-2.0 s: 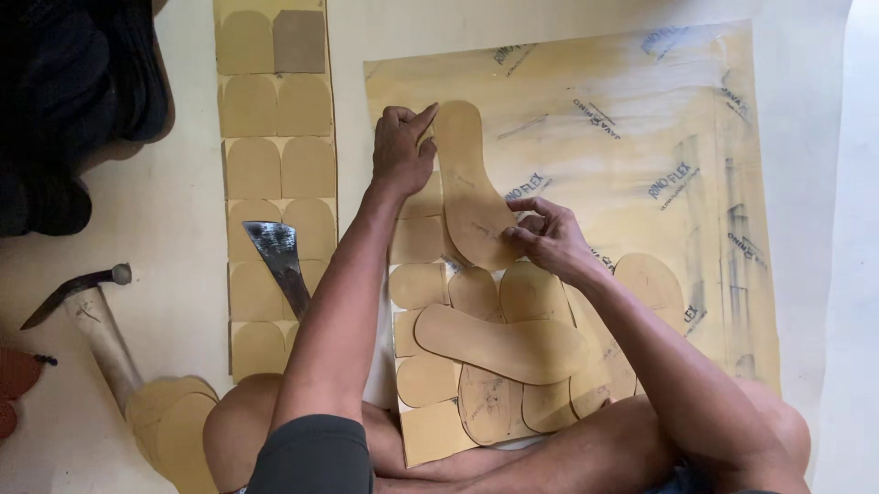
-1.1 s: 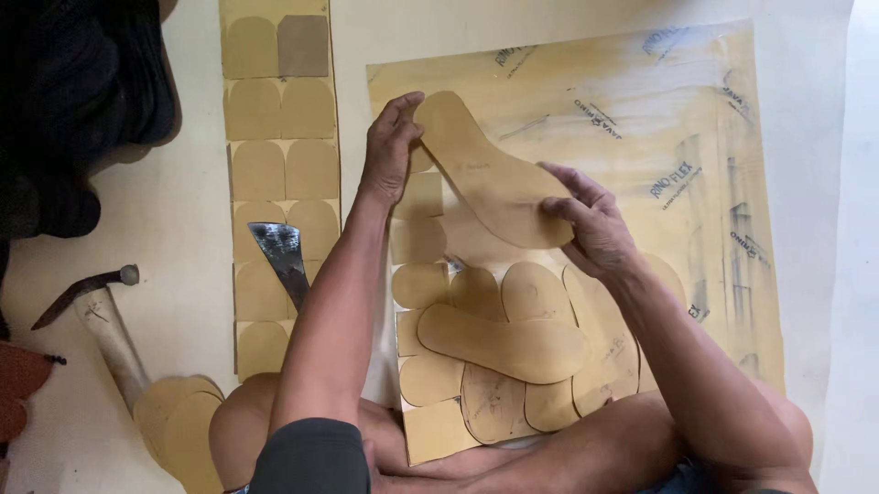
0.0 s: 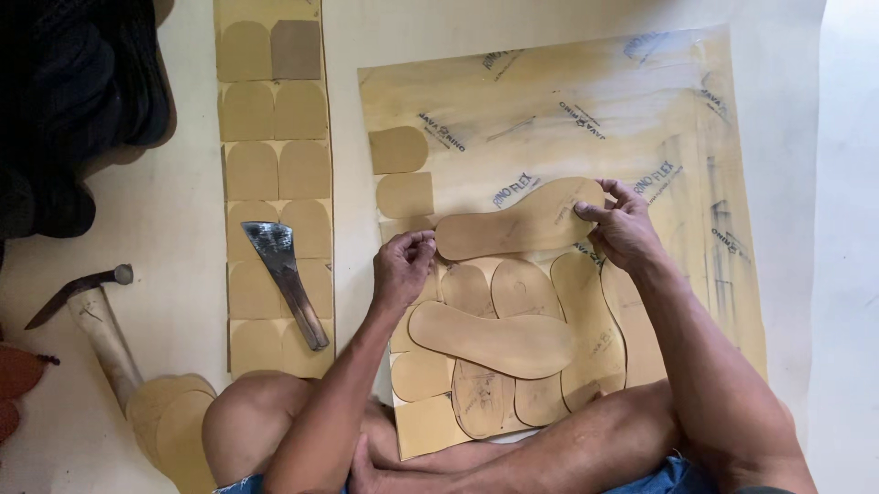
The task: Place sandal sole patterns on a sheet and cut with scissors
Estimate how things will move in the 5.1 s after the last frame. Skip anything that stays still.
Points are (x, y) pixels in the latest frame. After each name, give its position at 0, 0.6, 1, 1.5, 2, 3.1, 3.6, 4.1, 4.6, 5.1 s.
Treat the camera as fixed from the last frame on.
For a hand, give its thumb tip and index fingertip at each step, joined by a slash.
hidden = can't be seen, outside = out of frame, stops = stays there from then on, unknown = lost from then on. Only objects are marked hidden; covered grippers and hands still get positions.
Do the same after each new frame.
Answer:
left hand: (432, 246)/(434, 237) (424, 244)/(433, 238) (426, 246)/(433, 238) (425, 244)/(432, 236) (425, 244)/(433, 236) (435, 249)/(438, 234) (435, 248)/(437, 230) (445, 247)/(446, 220) (447, 249)/(445, 223) (460, 253)/(465, 237)

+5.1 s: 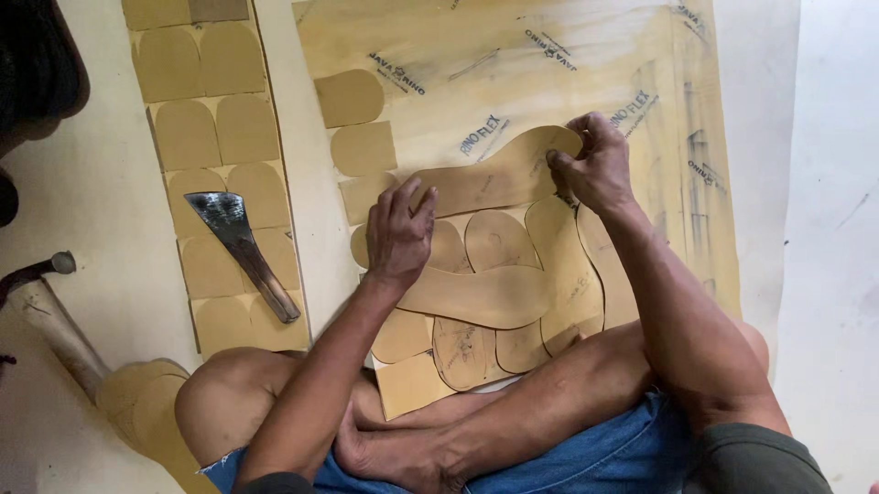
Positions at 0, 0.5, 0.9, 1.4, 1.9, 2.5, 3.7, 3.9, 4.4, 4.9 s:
tan sandal sole cutout: (471, 295) (471, 295) (471, 295) (471, 295) (456, 254) (484, 121) (488, 114) stops
left hand: (430, 211)/(434, 193) (483, 245)/(491, 205) (466, 233)/(456, 186) (412, 269)/(401, 226) (403, 277)/(406, 272) (395, 149)/(375, 136) (386, 160)/(395, 141) (392, 159)/(395, 140) (395, 158)/(395, 140) (398, 159)/(386, 139)
right hand: (546, 159)/(559, 137) (556, 156)/(569, 134) (496, 181)/(503, 138) (493, 187)/(530, 127) (583, 157)/(567, 188) (560, 119)/(576, 73) (566, 102)/(574, 73) stops

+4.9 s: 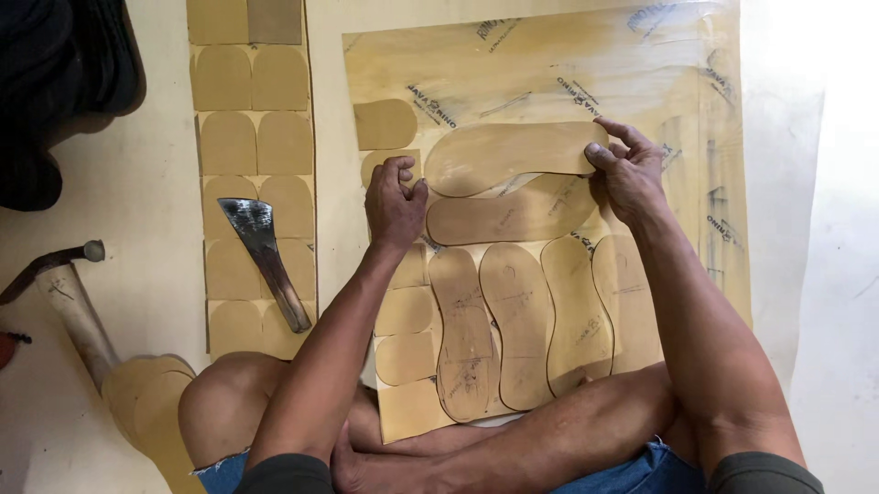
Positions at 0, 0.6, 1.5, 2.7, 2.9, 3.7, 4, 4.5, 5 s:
left hand: (420, 183)/(411, 164) (450, 189)/(446, 166) (467, 189)/(471, 172) (491, 214)/(496, 175) (492, 212)/(497, 172) (561, 224)/(533, 176) (504, 251)/(489, 201) (455, 241)/(412, 201) (449, 251)/(412, 200)
right hand: (588, 146)/(599, 119) (585, 146)/(599, 123) (576, 144)/(584, 125) (554, 170)/(589, 129) (556, 167)/(592, 123) (561, 155)/(606, 123) (544, 171)/(558, 134) (434, 197)/(433, 147) (509, 190)/(553, 148)

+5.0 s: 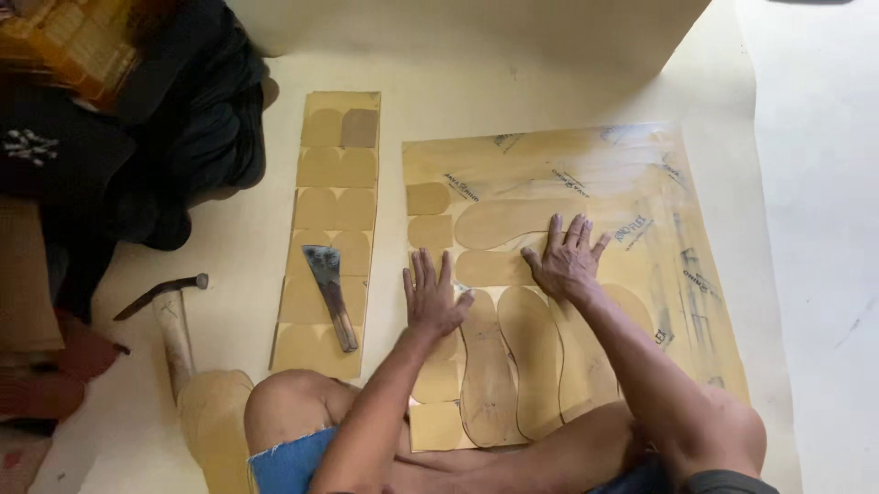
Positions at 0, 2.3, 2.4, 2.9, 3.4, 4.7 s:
tan sandal sole cutout: hidden (497, 164) (485, 151) (469, 145) stops
left hand: (474, 294)/(446, 255) (334, 425)/(327, 410) (373, 342)/(358, 327) (413, 175)/(404, 155) (408, 177)/(405, 158) (409, 175)/(411, 161)
right hand: (523, 248)/(557, 219) (562, 201)/(571, 179) (548, 190)/(558, 170) (522, 176)/(532, 161) (521, 178)/(531, 166) (516, 185)/(528, 169)

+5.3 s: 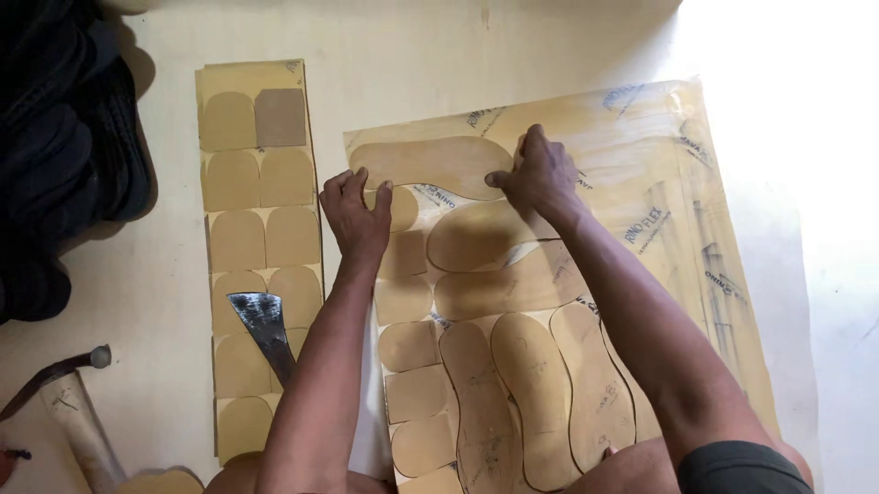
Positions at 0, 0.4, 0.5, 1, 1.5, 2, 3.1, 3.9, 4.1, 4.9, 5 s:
tan sandal sole cutout: outside outside outside outside outside outside outside outside outside (460, 397) (492, 373)
stack of tan sole cutouts: (158, 484) (158, 484) (158, 484) (158, 484) (158, 484) (158, 484) (158, 484) (158, 484) (158, 484) outside outside
large tan printed rubber sheet: (556, 281) (556, 281) (556, 281) (556, 281) (556, 281) (556, 281) (517, 252) (534, 272) stops
left hand: (385, 181)/(365, 168) (371, 183)/(368, 166) (372, 184)/(367, 166) (378, 191)/(366, 166) (411, 220)/(379, 187) (442, 361)/(404, 312) (324, 315)/(308, 296) outside outside outside outside
right hand: (488, 179)/(519, 155) (441, 183)/(434, 160) (409, 200)/(411, 160) (446, 212)/(489, 163) (449, 225)/(480, 173) (603, 241)/(620, 217) (679, 255)/(682, 228) (574, 415)/(561, 383) outside outside outside

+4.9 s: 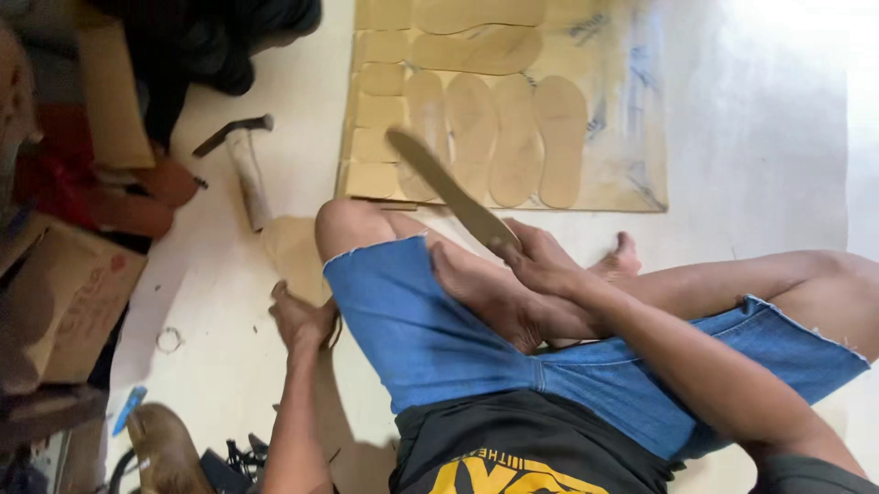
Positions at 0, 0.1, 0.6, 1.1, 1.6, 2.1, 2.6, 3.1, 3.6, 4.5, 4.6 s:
tan sandal sole cutout: (450, 192) (478, 174) (495, 165) (527, 176) stops
stack of tan sole cutouts: (299, 268) (295, 285) (310, 245) (478, 233) (429, 188) (379, 137) (434, 118) stops
tan sandal sole cutout: hidden hidden hidden (521, 190) (543, 163) (512, 152) (525, 126) stops
tan sandal sole cutout: hidden hidden hidden hidden hidden hidden (478, 152) (592, 158) (601, 165) stops
left hand: (340, 297)/(280, 282) (337, 303)/(277, 292) (342, 265)/(319, 224) (467, 221)/(504, 224) (437, 201)/(441, 185) (409, 163)/(368, 137) (446, 180)/(446, 158) (550, 133)/(549, 135) (566, 126)/(566, 108) stops
right hand: (490, 239)/(485, 237) (497, 224)/(498, 228) (501, 205)/(517, 175) (554, 168)/(570, 139) (587, 148)/(598, 136) (553, 177)/(570, 167) (539, 174)/(541, 137) (645, 192)/(638, 181) (647, 201)/(637, 179) stops

